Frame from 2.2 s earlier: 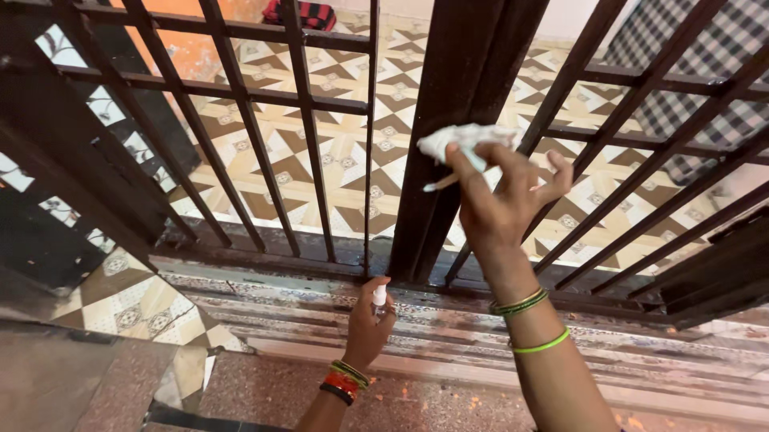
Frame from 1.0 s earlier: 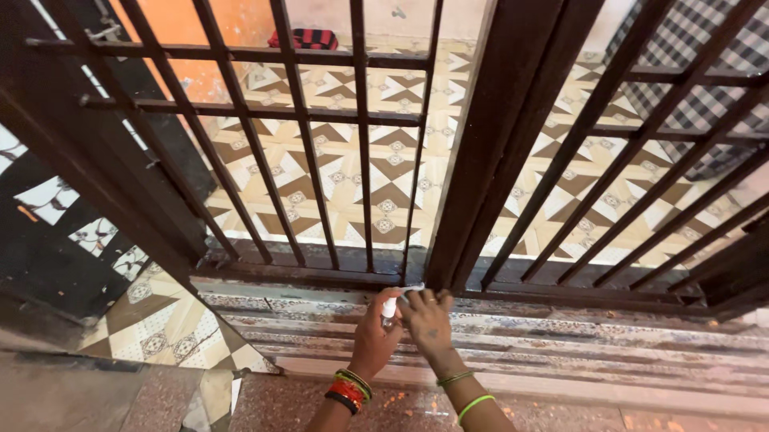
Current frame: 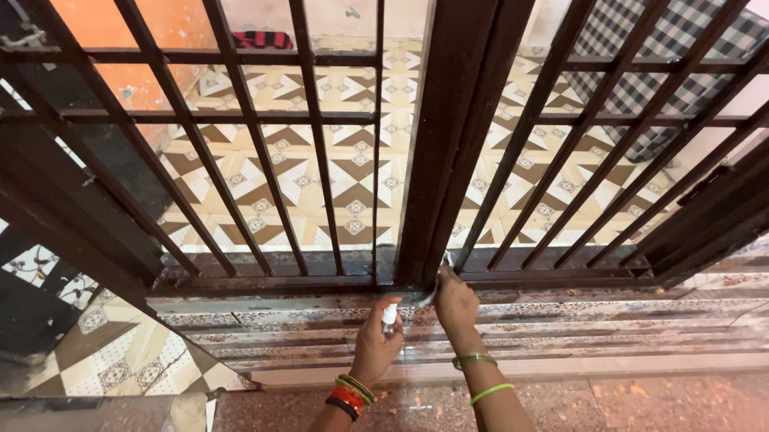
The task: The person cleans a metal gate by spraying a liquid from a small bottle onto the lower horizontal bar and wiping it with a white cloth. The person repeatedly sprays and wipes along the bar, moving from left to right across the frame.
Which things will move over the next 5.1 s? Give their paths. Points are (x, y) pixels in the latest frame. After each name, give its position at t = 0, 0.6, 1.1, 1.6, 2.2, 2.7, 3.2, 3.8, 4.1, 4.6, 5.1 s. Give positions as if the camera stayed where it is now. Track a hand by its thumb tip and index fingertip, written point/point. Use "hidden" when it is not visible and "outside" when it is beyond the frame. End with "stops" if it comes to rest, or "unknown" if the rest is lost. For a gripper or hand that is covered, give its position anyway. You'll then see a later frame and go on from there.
small white spray bottle: (389, 318) (418, 311) (428, 308) (428, 308) (425, 310) (434, 302) (438, 303) (447, 299) (448, 300) (452, 301) (459, 297)
white cloth: (446, 264) (443, 279) (511, 274) (493, 280) (484, 273) (493, 272) (476, 254) (529, 217) (498, 223) (501, 224) (493, 254)
left hand: (399, 330)/(396, 298) (430, 321)/(425, 293) (441, 317)/(433, 290) (441, 317)/(434, 290) (438, 319)/(431, 291) (447, 311)/(440, 283) (451, 312)/(445, 285) (460, 310)/(454, 280) (460, 311)/(454, 280) (462, 311)/(458, 283) (469, 307)/(466, 278)
right hand: (443, 278)/(438, 265) (450, 300)/(444, 286) (507, 282)/(506, 272) (491, 291)/(497, 284) (466, 282)/(466, 272) (491, 285)/(493, 271) (466, 261)/(465, 253) (511, 231)/(510, 223) (493, 242)/(491, 224) (501, 237)/(495, 222) (496, 267)/(491, 251)

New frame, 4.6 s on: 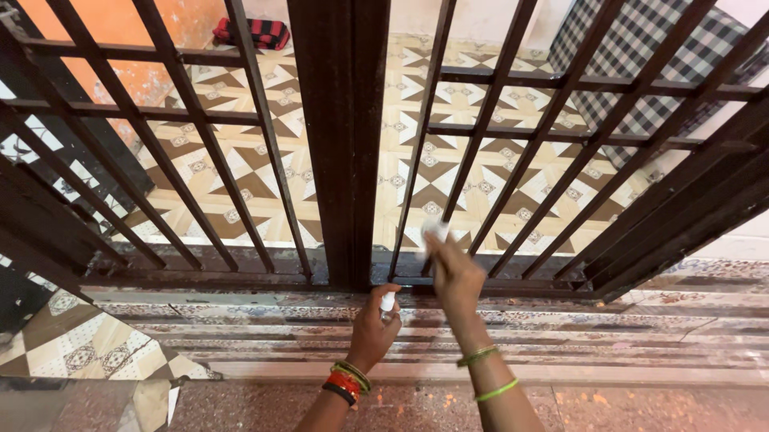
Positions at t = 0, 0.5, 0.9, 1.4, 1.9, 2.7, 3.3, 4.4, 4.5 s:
small white spray bottle: (387, 305) (393, 302) (390, 304) (388, 301) (401, 305) (406, 310) (421, 310) (427, 298) (424, 297)
white cloth: (434, 233) (427, 261) (429, 265) (442, 274) (471, 207) (481, 191) (456, 272) (482, 288) (492, 288)
left hand: (396, 315)/(394, 287) (403, 312)/(401, 283) (401, 315)/(396, 286) (400, 311)/(395, 282) (413, 314)/(408, 286) (420, 317)/(414, 289) (432, 315)/(425, 289) (438, 307)/(433, 278) (434, 307)/(430, 277)
right hand: (433, 245)/(426, 230) (431, 275)/(425, 258) (429, 269)/(430, 262) (441, 283)/(436, 268) (469, 218)/(468, 205) (484, 213)/(485, 199) (459, 292)/(456, 270) (488, 295)/(484, 284) (496, 294)/(494, 281)

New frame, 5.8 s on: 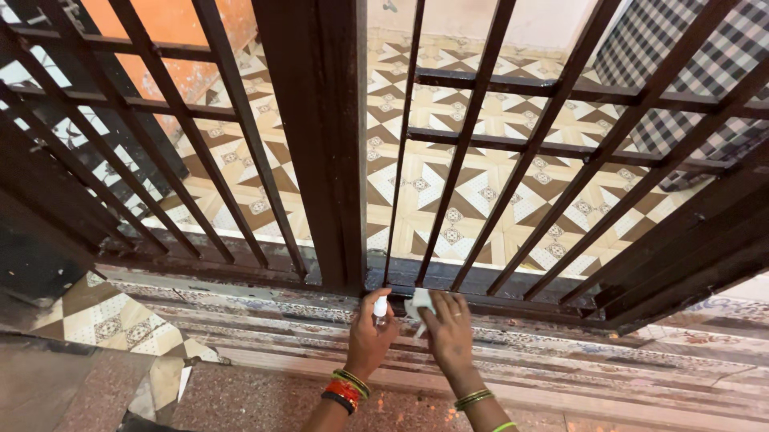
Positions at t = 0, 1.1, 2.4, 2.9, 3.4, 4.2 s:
small white spray bottle: (380, 310) (394, 321) (436, 320) (435, 322) (450, 327) (465, 327)
white cloth: (419, 305) (516, 307) (514, 308) (447, 291) (523, 311) (506, 303)
left hand: (394, 319)/(387, 290) (407, 329)/(402, 302) (443, 333)/(444, 301) (442, 332)/(441, 302) (456, 339)/(457, 308) (473, 342)/(472, 308)
right hand: (429, 319)/(424, 305) (522, 314)/(527, 299) (505, 320)/(521, 300) (450, 315)/(445, 291) (531, 319)/(533, 302) (519, 318)/(519, 294)

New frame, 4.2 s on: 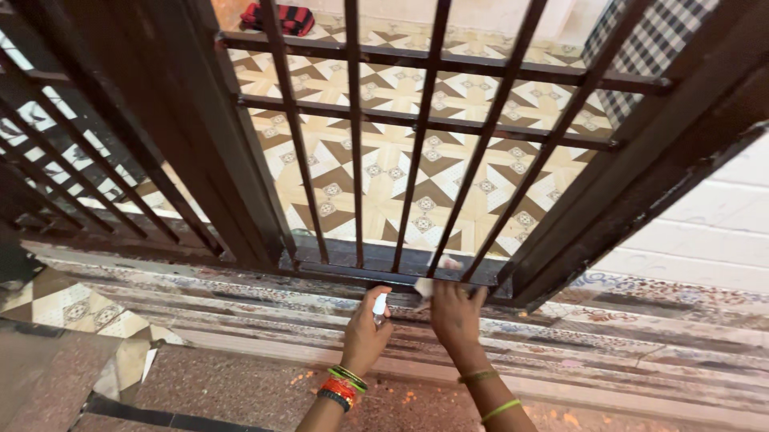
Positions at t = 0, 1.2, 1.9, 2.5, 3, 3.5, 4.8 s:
small white spray bottle: (379, 307) (376, 309) (361, 316) (391, 329) (399, 350) (432, 348) (434, 324)
white cloth: (429, 286) (448, 269) (439, 294) (445, 287) (461, 283) (461, 320) (455, 291)
left hand: (386, 321)/(386, 289) (383, 324)/(385, 291) (369, 325)/(370, 298) (399, 340)/(398, 310) (410, 359)/(405, 328) (443, 361)/(440, 327) (443, 336)/(442, 305)
right hand: (439, 300)/(443, 277) (435, 286)/(445, 253) (444, 309)/(457, 283) (444, 298)/(450, 271) (462, 292)/(464, 264) (476, 336)/(464, 312) (464, 291)/(465, 267)

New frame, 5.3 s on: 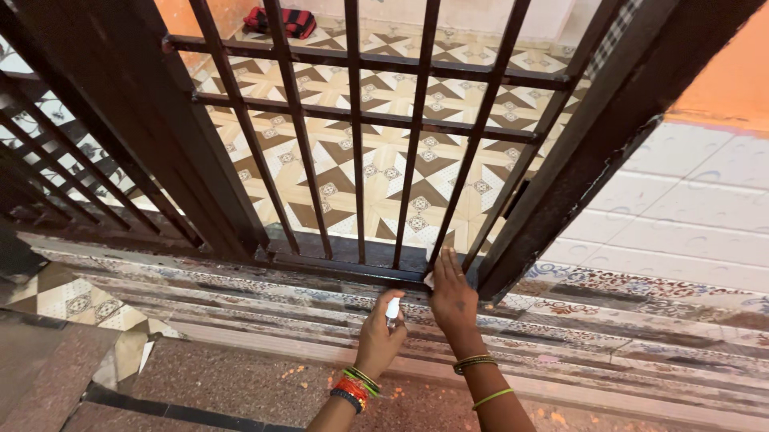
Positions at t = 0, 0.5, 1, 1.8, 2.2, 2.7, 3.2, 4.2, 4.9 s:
small white spray bottle: (392, 311) (385, 303) (388, 300) (394, 299) (393, 302) (380, 303) (361, 306) (349, 311) (342, 316)
white cloth: (431, 277) (445, 275) (427, 230) (428, 251) (453, 217) (433, 255) (416, 276) (404, 256) (393, 257)
left hand: (401, 324)/(400, 292) (395, 316)/(392, 285) (398, 313)/(395, 282) (404, 311)/(401, 280) (404, 314)/(401, 282) (391, 315)/(386, 284) (371, 317)/(367, 287) (359, 325)/(356, 293) (351, 329)/(349, 296)
right hand: (435, 288)/(439, 255) (446, 291)/(447, 261) (435, 210)/(450, 201) (425, 263)/(441, 249) (456, 228)/(475, 196) (434, 259)/(437, 256) (423, 293)/(422, 274) (409, 260)/(401, 251) (395, 257)/(397, 257)

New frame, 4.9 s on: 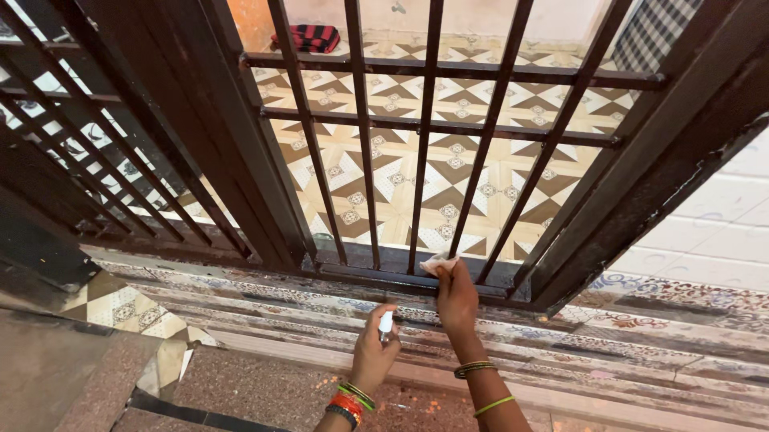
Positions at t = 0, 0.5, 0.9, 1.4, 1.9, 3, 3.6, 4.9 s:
small white spray bottle: (386, 325) (387, 326) (405, 306) (419, 294) (414, 295) (406, 309) (367, 295) (362, 292)
white cloth: (439, 265) (433, 269) (437, 269) (441, 256) (438, 260) (446, 279) (403, 267) (401, 198)
left hand: (395, 339)/(393, 305) (397, 341)/(395, 310) (417, 318)/(412, 289) (432, 304)/(428, 275) (427, 303)/(422, 276) (419, 317)/(413, 288) (380, 304)/(374, 274) (375, 303)/(371, 272)
right hand: (441, 266)/(442, 266) (436, 275)/(438, 272) (442, 268)/(440, 267) (444, 261)/(444, 261) (447, 259)/(446, 262) (448, 284)/(455, 280) (407, 264)/(412, 254) (404, 203)/(403, 209)

